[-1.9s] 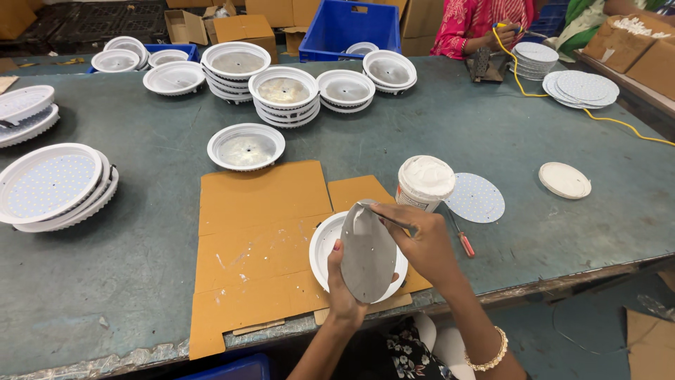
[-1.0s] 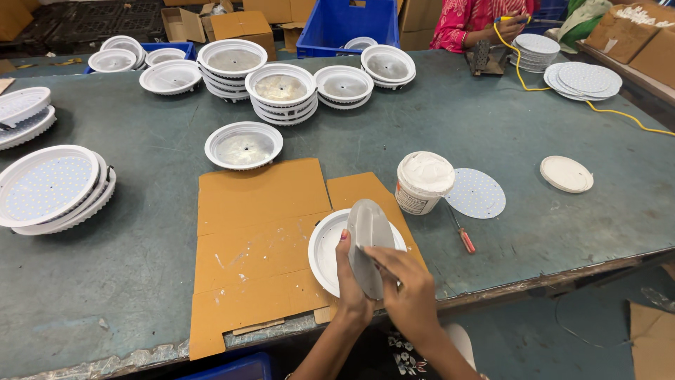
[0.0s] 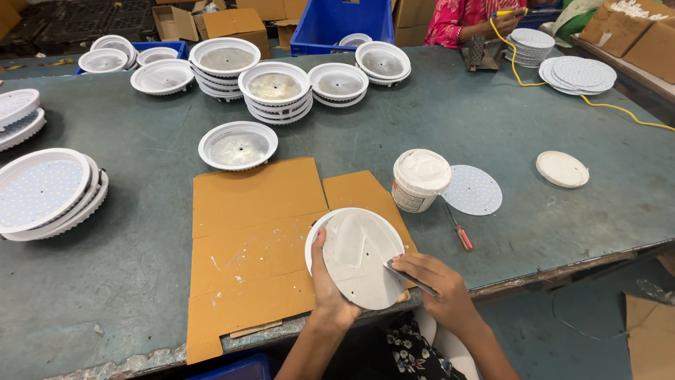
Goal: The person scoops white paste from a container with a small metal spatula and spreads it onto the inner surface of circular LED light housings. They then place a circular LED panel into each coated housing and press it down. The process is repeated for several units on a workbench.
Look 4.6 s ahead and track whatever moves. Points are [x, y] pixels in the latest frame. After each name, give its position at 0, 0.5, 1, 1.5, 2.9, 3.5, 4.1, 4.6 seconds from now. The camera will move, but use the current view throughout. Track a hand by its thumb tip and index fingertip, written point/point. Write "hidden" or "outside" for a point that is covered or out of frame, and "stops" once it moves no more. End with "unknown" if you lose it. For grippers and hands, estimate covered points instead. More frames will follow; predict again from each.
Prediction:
small metal spatula: [409, 277] [399, 267] [405, 275] [393, 267] [387, 293] [386, 285] [411, 273] [382, 251]
round LED panel: [364, 259] [368, 247] [373, 240] [363, 240] [370, 253] [365, 251] [382, 248] [377, 261]
left hand: [318, 233]/[358, 226] [351, 249]/[361, 220] [372, 250]/[369, 210] [349, 247]/[356, 215] [333, 238]/[368, 229] [330, 241]/[362, 227] [370, 259]/[376, 226] [360, 261]/[382, 248]
right hand: [419, 279]/[396, 261] [389, 266]/[387, 253] [397, 272]/[398, 268] [387, 269]/[384, 254] [395, 296]/[379, 274] [404, 287]/[389, 268] [406, 269]/[405, 268] [391, 258]/[382, 240]

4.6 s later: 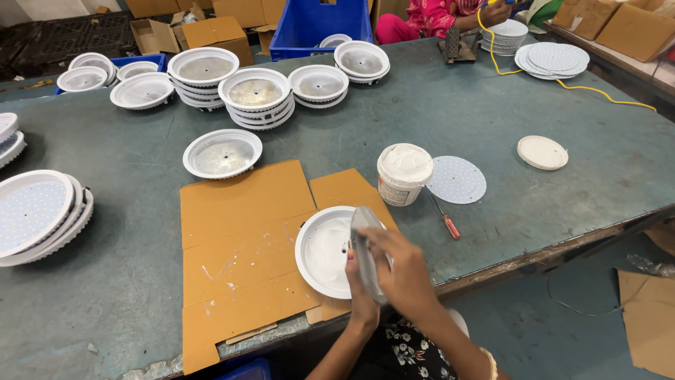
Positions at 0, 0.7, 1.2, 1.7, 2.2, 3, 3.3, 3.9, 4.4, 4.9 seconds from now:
small metal spatula: [366, 243] [387, 276] [377, 247] [412, 229] [416, 228] [414, 230] [413, 232] [413, 233] [411, 233] [427, 154]
round LED panel: [367, 254] [348, 252] [355, 256] [330, 223] [347, 248] [167, 269] [64, 301] [70, 294] stops
white round light housing: [342, 251] [342, 251] [342, 251] [342, 251] [342, 251] [166, 267] [64, 300] [77, 295] stops
white round light housing: [223, 154] [223, 154] [223, 154] [223, 154] [223, 154] [223, 154] [223, 154] [223, 151] [243, 167] [341, 244]
left hand: [347, 255]/[369, 241] [304, 241]/[335, 223] [332, 268]/[350, 243] [338, 246]/[334, 213] [360, 263]/[351, 231] [136, 303]/[142, 305] [42, 330]/[20, 352] [202, 165]/[202, 167] [215, 205]/[217, 171] [302, 256]/[316, 240]
right hand: [375, 249]/[365, 232] [403, 279]/[378, 255] [375, 250]/[372, 234] [413, 237]/[410, 226] [420, 230]/[417, 224] [418, 232]/[417, 229] [415, 232]/[415, 228] [418, 235]/[416, 230] [414, 233]/[411, 228] [432, 157]/[427, 148]

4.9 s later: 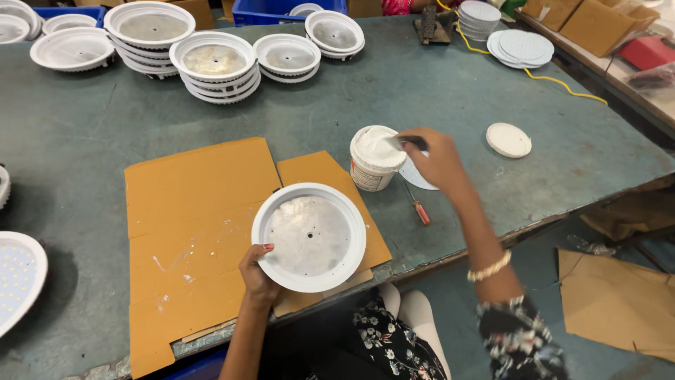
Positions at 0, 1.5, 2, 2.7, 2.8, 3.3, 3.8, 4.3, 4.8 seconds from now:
small metal spatula: [404, 142] [381, 134] [390, 145] [321, 239] [322, 256] [353, 215] [339, 232] [326, 272] [350, 253]
white round light housing: [309, 236] [302, 240] [301, 240] [306, 243] [306, 243] [315, 254] [321, 252] [321, 244] [323, 244]
left hand: [266, 247]/[282, 229] [272, 243]/[277, 221] [270, 237]/[278, 220] [267, 237]/[276, 221] [271, 239]/[278, 224] [309, 258]/[298, 216] [311, 237]/[315, 208] [291, 217]/[302, 197] [301, 224]/[305, 203]
right hand: [409, 146]/[403, 137] [373, 134]/[384, 121] [392, 147]/[397, 137] [336, 261]/[320, 241] [342, 256]/[330, 239] [351, 213]/[350, 218] [332, 236]/[326, 216] [346, 284]/[319, 271] [359, 262]/[346, 243]

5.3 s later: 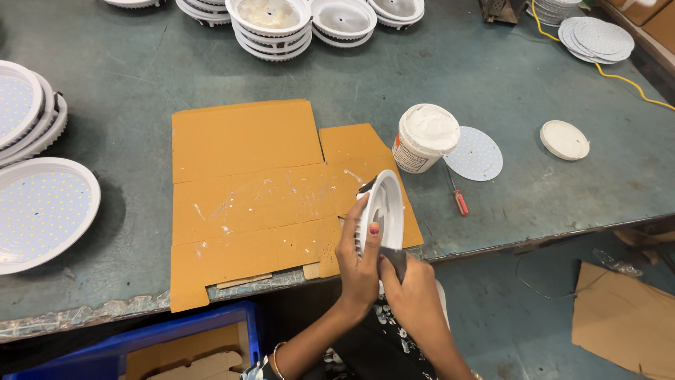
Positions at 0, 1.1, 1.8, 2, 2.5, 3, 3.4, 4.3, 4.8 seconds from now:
small metal spatula: [391, 260] [408, 258] [397, 204] [385, 233] [403, 204] [382, 229] [385, 214] [390, 255] [397, 247]
left hand: [373, 226]/[367, 199] [373, 226]/[366, 204] [369, 227]/[361, 207] [361, 224]/[354, 207] [366, 227]/[362, 202] [362, 219]/[364, 199] [364, 212]/[368, 192] stops
right hand: [385, 258]/[387, 260] [400, 257]/[401, 252] [404, 211]/[394, 194] [400, 244]/[390, 221] [398, 202]/[401, 203] [386, 231]/[379, 212] [386, 222]/[379, 203] [398, 256]/[386, 240] [400, 255]/[389, 238]

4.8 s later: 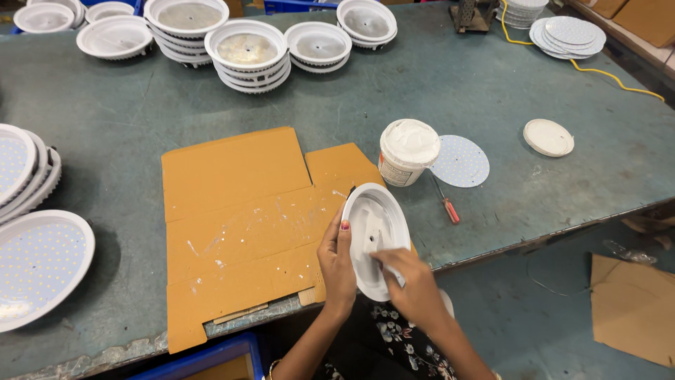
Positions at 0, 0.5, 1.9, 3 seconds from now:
small metal spatula: [384, 261] [391, 257] [402, 217] [406, 246]
left hand: [345, 225]/[348, 207] [348, 229]/[350, 210] [365, 251]/[360, 225] [350, 215]/[354, 198]
right hand: [388, 268]/[375, 252] [393, 261]/[384, 247] [399, 216]/[400, 214] [409, 254]/[396, 238]

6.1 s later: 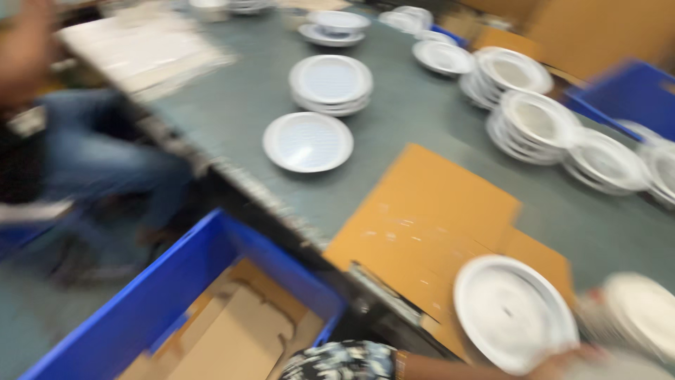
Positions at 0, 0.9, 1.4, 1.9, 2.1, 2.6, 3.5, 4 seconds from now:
small metal spatula: hidden [654, 317] [661, 308] [662, 299] [649, 305] [542, 279] [558, 319] [558, 316]
round LED panel: hidden [539, 318] [534, 318] [521, 304] [526, 297] [537, 309] [540, 326] [541, 333]
right hand: [616, 328]/[616, 325] [655, 321]/[648, 307] [653, 312]/[649, 285] [652, 294]/outside [648, 303]/[664, 304] [533, 318]/[550, 282] [560, 340]/[563, 312] [563, 334]/[567, 310]

